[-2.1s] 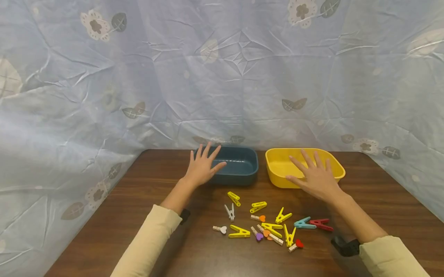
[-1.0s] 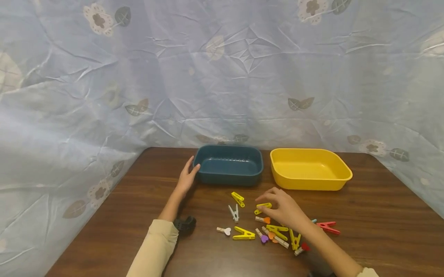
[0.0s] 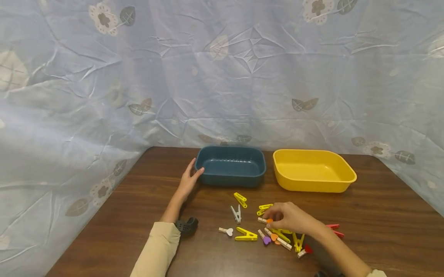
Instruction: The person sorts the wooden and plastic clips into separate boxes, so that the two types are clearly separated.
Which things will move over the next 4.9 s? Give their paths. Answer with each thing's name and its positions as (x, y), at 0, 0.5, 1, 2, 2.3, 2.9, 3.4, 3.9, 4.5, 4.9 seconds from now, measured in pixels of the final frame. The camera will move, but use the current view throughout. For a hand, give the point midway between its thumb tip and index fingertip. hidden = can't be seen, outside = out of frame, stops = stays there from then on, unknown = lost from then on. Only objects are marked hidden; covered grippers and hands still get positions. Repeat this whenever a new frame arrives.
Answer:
wooden clip with orange heart: (266, 221) (265, 220) (266, 219) (267, 218) (266, 218) (267, 219) (269, 216) (270, 207) (263, 198) (259, 185)
right hand: (264, 223) (265, 220) (265, 219) (266, 217) (266, 219) (267, 218) (268, 216) (270, 208) (263, 198) (258, 186)

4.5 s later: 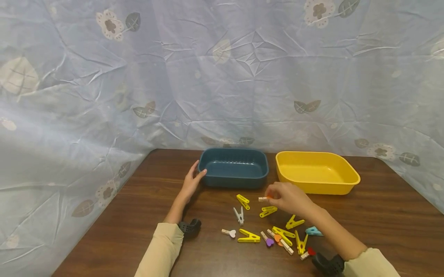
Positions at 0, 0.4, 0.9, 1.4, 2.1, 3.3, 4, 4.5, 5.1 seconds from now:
wooden clip with orange heart: (266, 199) (261, 187) (256, 176) (254, 170) (254, 172) hidden hidden hidden hidden
right hand: (266, 200) (261, 188) (254, 176) (253, 171) (253, 172) (253, 171) (235, 206) (228, 226) (229, 235)

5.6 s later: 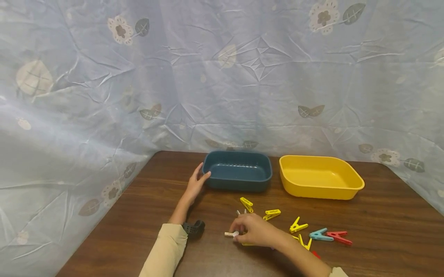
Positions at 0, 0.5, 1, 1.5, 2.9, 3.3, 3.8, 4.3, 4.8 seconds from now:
wooden clip with white heart: (232, 234) (234, 225) (239, 210) (245, 197) (254, 183) (255, 180) (257, 175) stops
right hand: (232, 236) (234, 227) (239, 211) (244, 198) (253, 183) (255, 180) (256, 176) stops

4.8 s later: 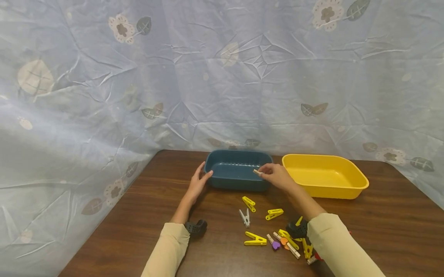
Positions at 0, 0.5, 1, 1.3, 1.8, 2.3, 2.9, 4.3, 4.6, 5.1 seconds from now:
right hand: (258, 174) (258, 174) (258, 173) (258, 174) (260, 178) (263, 208) (269, 233) (270, 240) stops

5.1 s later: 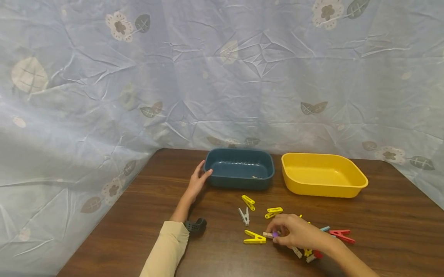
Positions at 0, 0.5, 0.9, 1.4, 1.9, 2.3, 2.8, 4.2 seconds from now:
wooden clip with purple heart: (271, 235) (271, 231) (271, 225) (269, 213) (267, 201) (267, 194) (266, 187) (262, 170)
right hand: (268, 236) (269, 232) (268, 226) (267, 214) (265, 202) (265, 195) (264, 188) (260, 171)

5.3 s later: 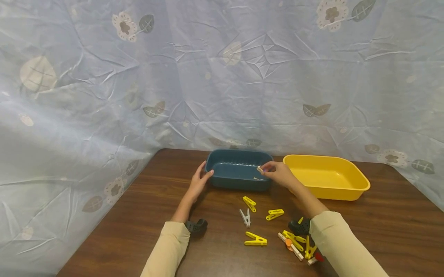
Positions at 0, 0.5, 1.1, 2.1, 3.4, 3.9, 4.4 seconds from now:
right hand: (261, 171) (261, 171) (261, 171) (261, 173) (286, 231) (291, 248) (289, 246)

